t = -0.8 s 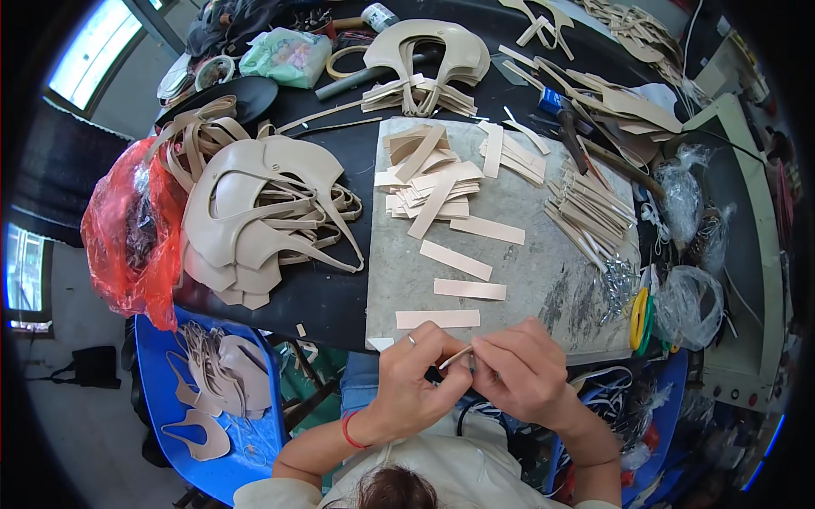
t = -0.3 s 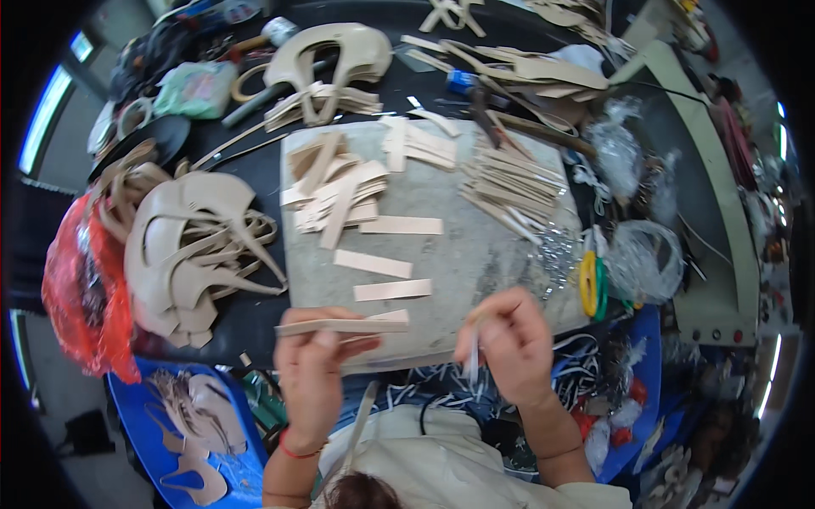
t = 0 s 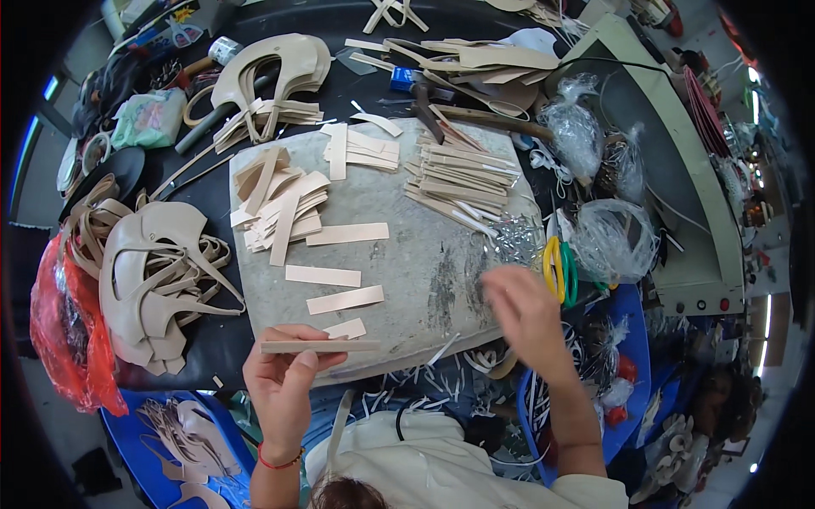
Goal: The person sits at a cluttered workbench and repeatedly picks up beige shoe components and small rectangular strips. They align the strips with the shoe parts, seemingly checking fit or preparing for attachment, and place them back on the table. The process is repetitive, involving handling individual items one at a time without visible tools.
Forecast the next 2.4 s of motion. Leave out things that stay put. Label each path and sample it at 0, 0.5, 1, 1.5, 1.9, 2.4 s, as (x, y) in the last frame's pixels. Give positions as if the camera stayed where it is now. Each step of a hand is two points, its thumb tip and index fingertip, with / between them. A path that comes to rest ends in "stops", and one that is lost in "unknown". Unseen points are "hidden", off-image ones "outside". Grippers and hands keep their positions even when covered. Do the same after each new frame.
narrow beige folded strip: (321, 346) (338, 346) (329, 341) (331, 342) (333, 344) (332, 350)
small metal buckle: hidden (511, 240) (477, 285) (367, 344) (368, 343) (376, 354)
left hand: (307, 350)/(309, 340) (327, 353)/(331, 342) (317, 347)/(323, 334) (328, 348)/(332, 333) (331, 350)/(333, 341) (331, 355)/(333, 348)
right hand: (492, 303)/(487, 286) (522, 258)/(517, 242) (485, 296)/(481, 281) (383, 356)/(372, 328) (382, 355)/(373, 331) (381, 354)/(381, 342)

